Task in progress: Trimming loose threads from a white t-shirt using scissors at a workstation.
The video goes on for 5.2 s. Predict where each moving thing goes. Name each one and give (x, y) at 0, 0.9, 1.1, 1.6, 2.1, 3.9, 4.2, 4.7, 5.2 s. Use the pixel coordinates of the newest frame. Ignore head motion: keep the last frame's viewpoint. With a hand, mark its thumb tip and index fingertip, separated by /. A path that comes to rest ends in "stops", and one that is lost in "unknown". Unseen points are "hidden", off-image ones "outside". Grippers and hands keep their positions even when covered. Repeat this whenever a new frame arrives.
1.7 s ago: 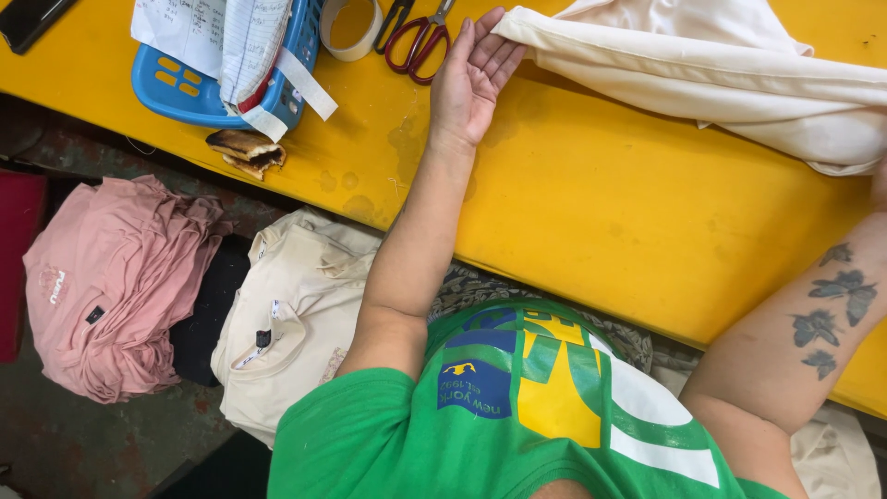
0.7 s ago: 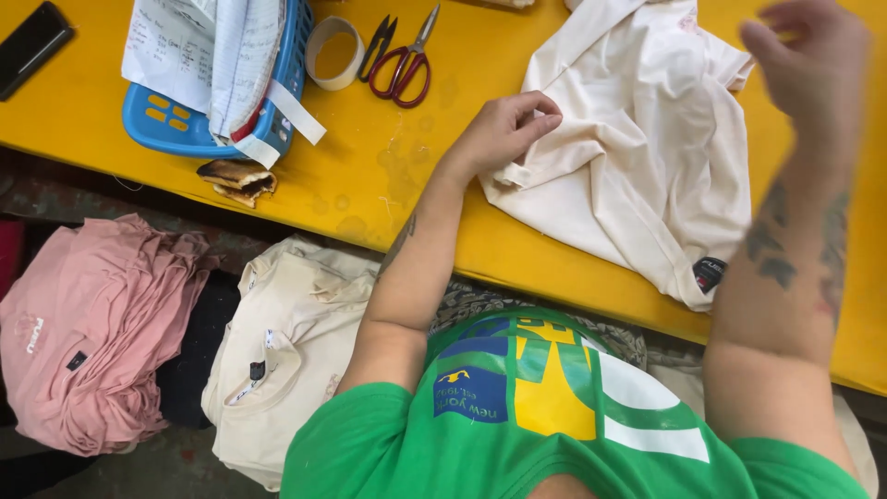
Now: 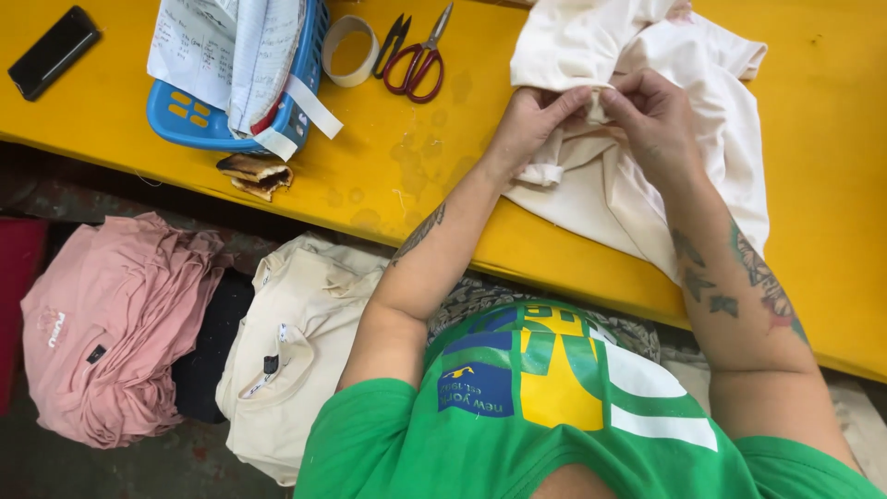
white t-shirt: (640, 139) (677, 149) (688, 159) (656, 158) (632, 152) (532, 140) (586, 145) (665, 155) (676, 155)
red-handled scissors: (423, 57) (423, 57) (423, 57) (423, 57) hidden (469, 144) (518, 138) (524, 137) (527, 137)
left hand: (588, 91)/(592, 89) (555, 82)/(556, 70) (590, 50)/(579, 52) (569, 87)/(571, 84) (446, 71)/(438, 59) (484, 150)/(471, 139) (522, 153)/(509, 126) (521, 160)/(511, 131) (514, 163)/(510, 137)
right hand: (593, 96)/(596, 102) (621, 96)/(624, 99) (619, 101)/(632, 108) (705, 74)/(681, 69) (659, 82)/(662, 75) (565, 61)/(543, 47) (602, 93)/(619, 85) (595, 108)/(608, 99) (594, 107)/(601, 100)

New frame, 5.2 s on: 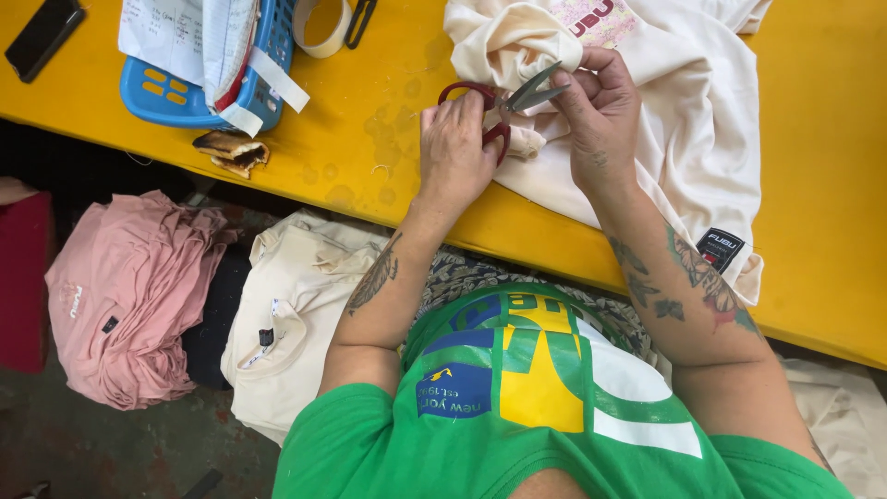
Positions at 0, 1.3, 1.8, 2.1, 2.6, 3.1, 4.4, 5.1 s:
white t-shirt: (644, 125) (630, 121) (598, 104) (596, 110) (591, 126) (600, 107) (585, 108) (590, 115)
red-handled scissors: (500, 108) (478, 111) (403, 56) (421, 42) (410, 64) (410, 64) (384, 32) (551, 78)
left hand: (490, 137)/(482, 109) (471, 130)/(463, 87) (402, 81)/(386, 72) (413, 43)/(402, 28) (546, 150)/(550, 147) (556, 77)/(545, 88) (410, 55)/(389, 43) (525, 119)/(534, 70)
right hand: (559, 74)/(569, 65) (557, 83)/(561, 75) (748, 12)/(792, 9) unknown

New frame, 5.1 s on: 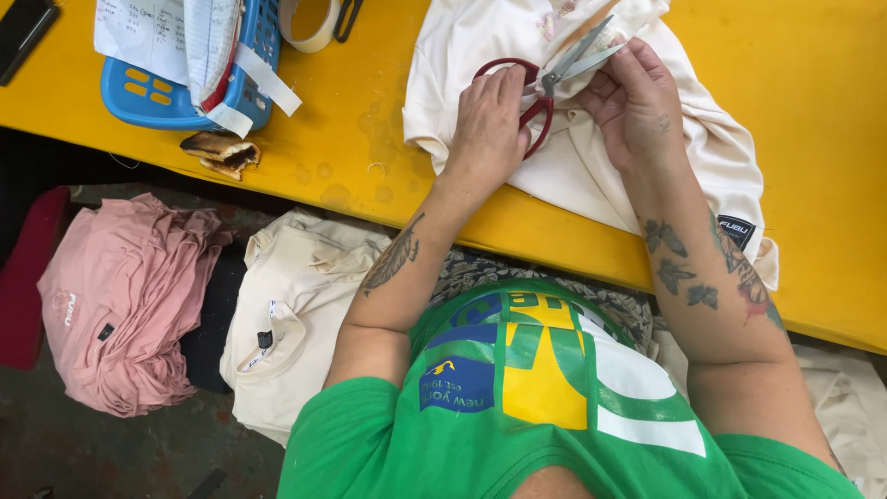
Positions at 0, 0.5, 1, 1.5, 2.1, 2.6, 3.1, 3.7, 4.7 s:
white t-shirt: (582, 125) (581, 126) (587, 124) (589, 123) (587, 122) (592, 111) (636, 101) (658, 120) (618, 120)
red-handled scissors: (542, 86) (548, 83) (550, 78) (544, 82) (547, 82) (378, 49) (382, 61) stops
left hand: (516, 127)/(524, 78) (522, 126)/(530, 78) (528, 114)/(529, 85) (515, 129)/(521, 73) (521, 118)/(526, 88) (384, 58)/(370, 43) (588, 1)/outside (599, 29)/(593, 21) (572, 39)/(546, 40)
right hand: (611, 47)/(609, 54) (602, 49)/(593, 44) (613, 45)/(601, 38) (616, 45)/(602, 44) (614, 44)/(603, 48) (868, 3)/outside (705, 15)/(705, 23) (754, 13)/(732, 17) (687, 85)/(662, 102)

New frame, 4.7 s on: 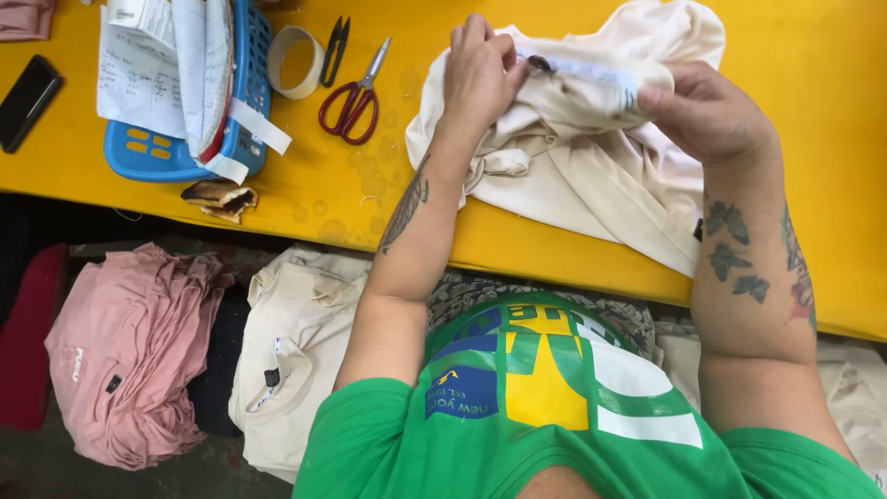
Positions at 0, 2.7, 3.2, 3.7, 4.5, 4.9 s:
white t-shirt: (582, 132) (619, 131) (623, 129) (615, 128) (593, 126) (597, 135)
left hand: (533, 62)/(509, 65) (533, 39)/(535, 45) (538, 39)/(547, 42) (540, 35)/(555, 31) (467, 4)/outside (560, 46)/(564, 36)

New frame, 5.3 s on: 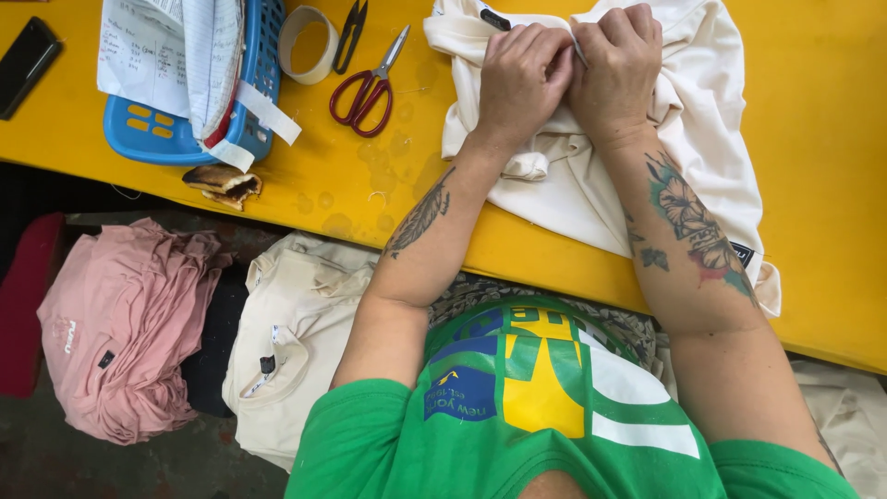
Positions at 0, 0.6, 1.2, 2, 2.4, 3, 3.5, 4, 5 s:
white t-shirt: (596, 146) (588, 134) (595, 130) (600, 133) (604, 132) stops
red-handled scissors: (373, 85) (373, 85) (404, 54) (512, 52) (514, 48) (520, 45) (514, 41) (519, 44) (522, 41)
left hand: (568, 49)/(569, 51) (518, 34)/(521, 29) (412, 91)/(398, 70) (484, 57)/(488, 40) (481, 46)/(488, 36) (496, 45)/(499, 30) (481, 41)/(492, 29) (491, 41)/(498, 25) (498, 41)/(499, 23)
right hand: (574, 24)/(578, 39) (568, 42)/(571, 35) (564, 41)/(569, 30) (563, 53)/(563, 38) (563, 57)/(564, 37) stops

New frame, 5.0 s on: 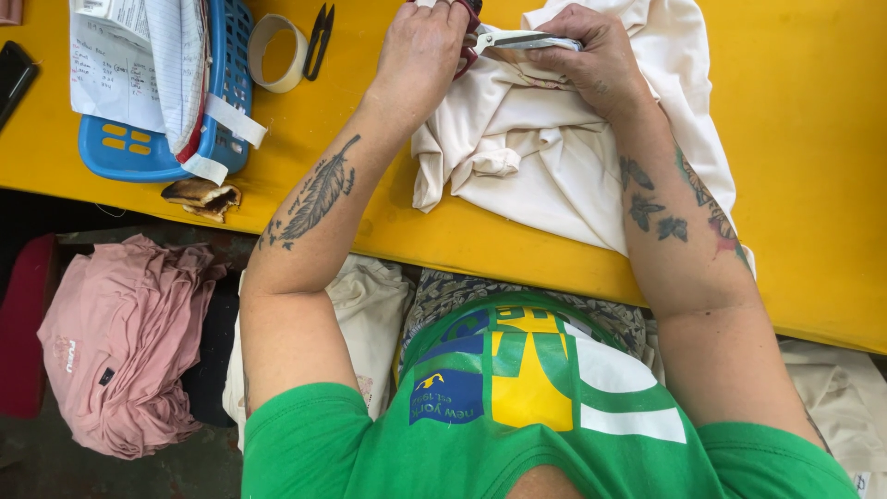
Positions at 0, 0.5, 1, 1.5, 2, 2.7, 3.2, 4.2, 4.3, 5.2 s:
white t-shirt: (575, 125) (561, 113) (541, 142) (576, 141) (570, 134) (573, 127) (582, 141) (560, 137) (562, 134) (582, 143)
red-handled scissors: (481, 42) (396, 21) (322, 86) (322, 86) (322, 86) (322, 86) (322, 86) (334, 80) (341, 79) (449, 96)
left hand: (459, 43)/(458, 24) (399, 33)/(385, 22) (409, 156)/(414, 132) (462, 52)/(437, 71) (411, 42)/(397, 16) (427, 52)/(430, 34) (498, 58)/(497, 44) (328, 106)/(313, 86) (343, 105)/(326, 89) (421, 133)/(432, 94)
right hand: (528, 57)/(527, 36) (554, 7)/(552, 9) (466, 136)/(481, 121) (481, 79)/(483, 68) (559, 37)/(565, 17) (560, 34)/outside (517, 55)/outside (541, 39)/outside (539, 41)/(564, 2) (513, 60)/(542, 9)

